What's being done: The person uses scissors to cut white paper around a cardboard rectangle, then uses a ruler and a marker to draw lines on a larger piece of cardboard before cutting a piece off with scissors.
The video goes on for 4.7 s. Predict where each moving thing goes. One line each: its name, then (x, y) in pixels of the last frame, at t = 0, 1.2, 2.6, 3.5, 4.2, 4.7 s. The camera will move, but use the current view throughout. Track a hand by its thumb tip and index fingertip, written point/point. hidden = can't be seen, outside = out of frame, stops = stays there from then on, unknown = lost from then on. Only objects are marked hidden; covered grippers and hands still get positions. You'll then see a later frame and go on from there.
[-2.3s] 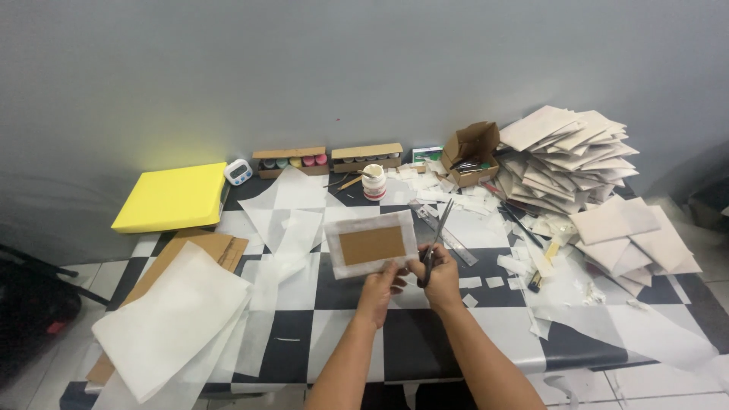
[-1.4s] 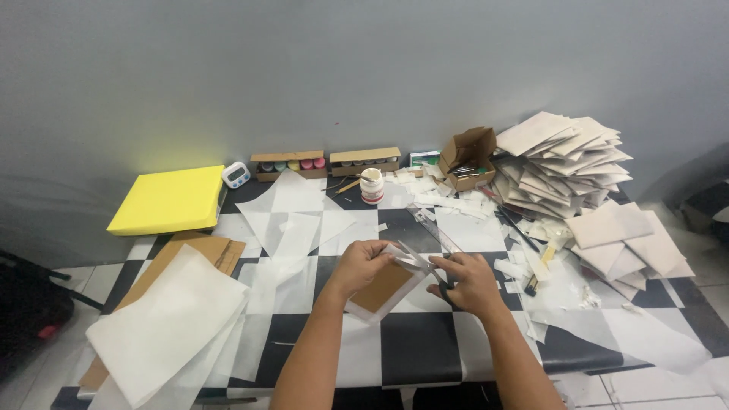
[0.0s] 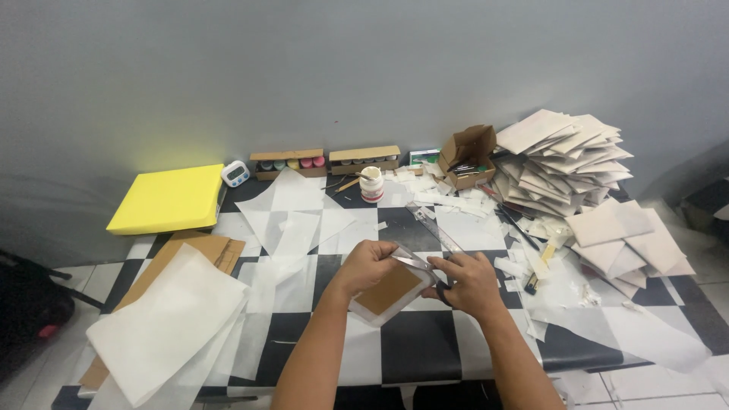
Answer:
small cardboard rectangle wrapped in white paper: (388, 288) (383, 266) (403, 269) (396, 241) (401, 245) (387, 231)
black-handled scissors: (434, 277) (458, 242) (450, 215) stops
left hand: (400, 262)/(411, 253) (357, 237)/(357, 230) (385, 245)/(383, 258) (379, 232)/(385, 239) (360, 228)/(370, 224) (362, 233)/(362, 231)
right hand: (424, 287)/(429, 261) (480, 252)/(482, 235) (414, 231)/(411, 240) (409, 236)/(408, 239) (413, 238)/(416, 239) (431, 227)/(432, 211)

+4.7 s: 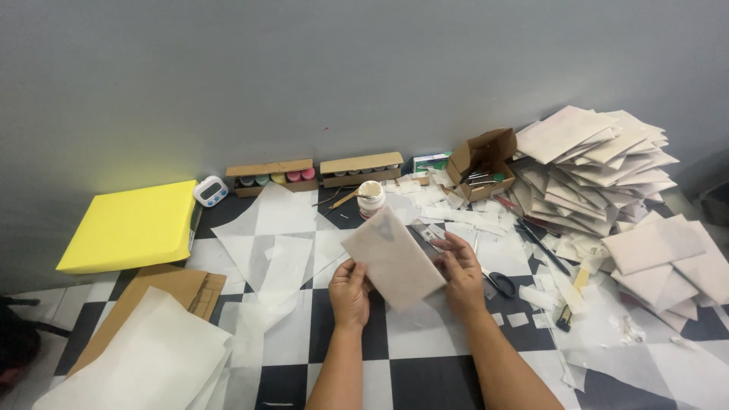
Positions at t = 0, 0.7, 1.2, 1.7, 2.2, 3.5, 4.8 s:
small cardboard rectangle wrapped in white paper: (393, 259) (381, 242) (411, 248) (410, 265) (408, 281) (410, 248) (398, 240)
left hand: (364, 261)/(363, 259) (362, 258)/(356, 255) (370, 267)/(378, 252) (391, 272)/(394, 272) (381, 268)/(386, 272) (388, 270)/(392, 267) (375, 274)/(369, 267)
right hand: (444, 253)/(445, 233) (425, 264)/(425, 256) (430, 261)/(427, 253) (423, 259)/(416, 258) (417, 257)/(416, 266) (429, 251)/(425, 249) (427, 269)/(424, 266)

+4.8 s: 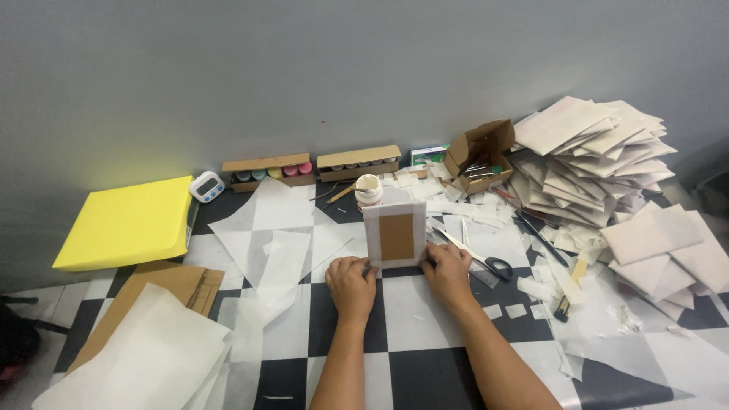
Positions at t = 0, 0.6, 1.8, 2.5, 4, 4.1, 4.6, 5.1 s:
small cardboard rectangle wrapped in white paper: (396, 236) (399, 221) (399, 229) (400, 227) (413, 218) (414, 218) (395, 233) (430, 204)
left hand: (373, 270)/(367, 263) (372, 263)/(374, 254) (377, 262)/(381, 259) (388, 264)/(392, 273) (370, 260)/(379, 261) (373, 261)/(379, 260) (355, 259)/(370, 266) (366, 259)/(379, 272)
right hand: (425, 264)/(422, 261) (420, 262)/(419, 243) (413, 271)/(416, 251) (419, 258)/(419, 250) (430, 248)/(426, 248) (431, 247)/(427, 248) (423, 254)/(420, 254) (439, 245)/(441, 238)

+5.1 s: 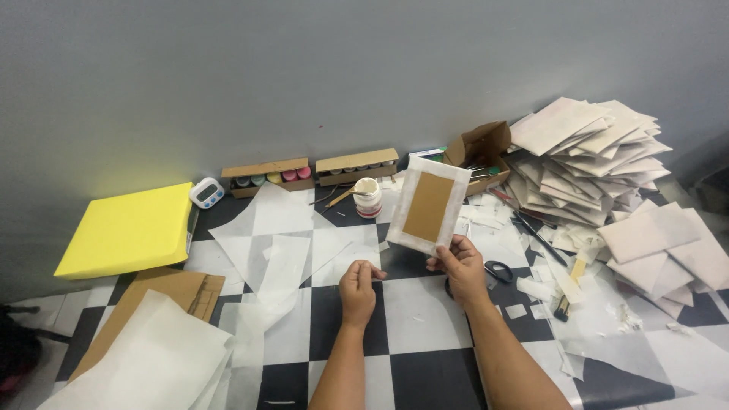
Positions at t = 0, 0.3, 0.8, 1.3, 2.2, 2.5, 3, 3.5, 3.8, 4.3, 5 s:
small cardboard rectangle wrapped in white paper: (428, 206) (442, 202) (566, 202) (625, 228) (649, 243) (662, 243) (674, 246) (634, 242) stops
large brown cardboard sheet: (156, 285) (156, 285) (156, 285) (156, 285) (156, 285) (156, 285) (156, 285) (156, 285) (156, 285) (156, 285) (145, 298)
bunch of white paper sheets: (150, 356) (150, 356) (150, 356) (150, 356) (150, 356) (150, 356) (150, 356) (150, 356) (150, 356) (150, 356) (133, 385)
left hand: (366, 262)/(379, 274) (366, 262)/(380, 271) (356, 266)/(371, 279) (359, 305)/(332, 284) (367, 304)/(370, 305) (374, 304)/(377, 305) (374, 305)/(376, 307) (364, 303)/(373, 308) (325, 316)/(323, 312) (217, 305)/(210, 293) (191, 308)/(194, 310)
right hand: (438, 246)/(440, 239) (445, 242)/(448, 236) (529, 240)/(536, 243) (604, 250)/(631, 256) (613, 278)/(662, 274) (627, 273)/(645, 265) (666, 278)/(667, 280) (545, 249)/(535, 248) (414, 273)/(412, 281) (389, 302)/(389, 300) (388, 302)/(388, 301)

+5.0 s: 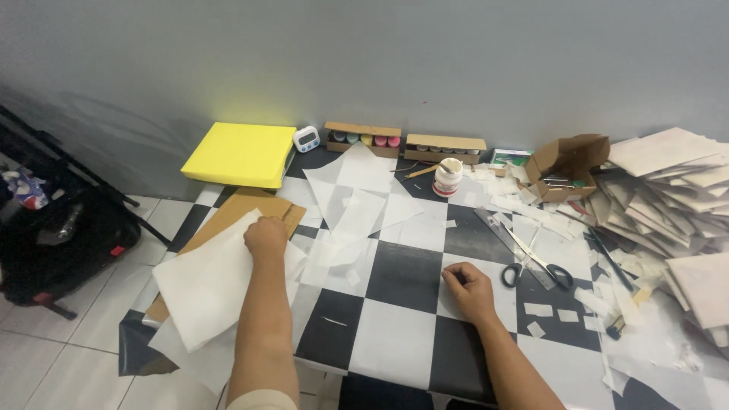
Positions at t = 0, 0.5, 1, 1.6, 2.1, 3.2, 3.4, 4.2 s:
metal ruler: (514, 247) (514, 247) (514, 247) (514, 247) (514, 247) (514, 247) (514, 247) (533, 234)
large brown cardboard sheet: (237, 212) (238, 210) (235, 212) (242, 211) (393, 236) (428, 242) (432, 267) (451, 261)
bunch of white paper sheets: (214, 277) (211, 279) (209, 283) (212, 289) (329, 287) (299, 257) (303, 261) (310, 231)
left hand: (274, 228)/(274, 232) (267, 228)/(271, 237) (272, 227)/(271, 234) (281, 230)/(282, 235) (415, 274)/(414, 276) (286, 230)/(290, 230) (329, 237)/(312, 218) (442, 282)/(425, 242)
right hand: (446, 271)/(445, 270) (446, 272)/(445, 271) (448, 270)/(447, 269) (450, 268)/(448, 269) (450, 263)/(451, 252) (490, 268)/(493, 254) (507, 276)/(509, 270) (548, 260)/(558, 253)

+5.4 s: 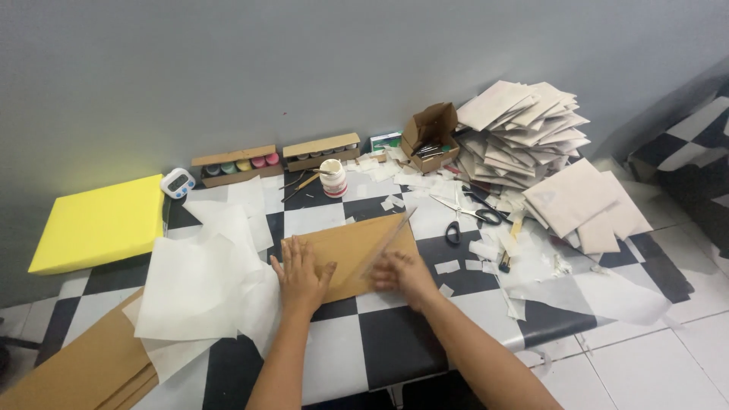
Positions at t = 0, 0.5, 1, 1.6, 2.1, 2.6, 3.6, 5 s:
metal ruler: (387, 243) (384, 249) (369, 237) (369, 240) (367, 239) (368, 239) (363, 239) (363, 226)
left hand: (334, 257)/(311, 244) (363, 260)/(366, 257) (341, 253)/(353, 248) (344, 255)/(359, 249) (362, 260)/(356, 242) (363, 261)/(355, 245) (383, 258)/(372, 236) (389, 252)/(374, 224)
right hand: (384, 255)/(376, 259) (406, 254)/(408, 254) (408, 254)/(409, 225) (410, 256)/(408, 227) (410, 255)/(409, 229) (410, 254)/(412, 228) (410, 255)/(412, 229) (410, 235)/(413, 215)

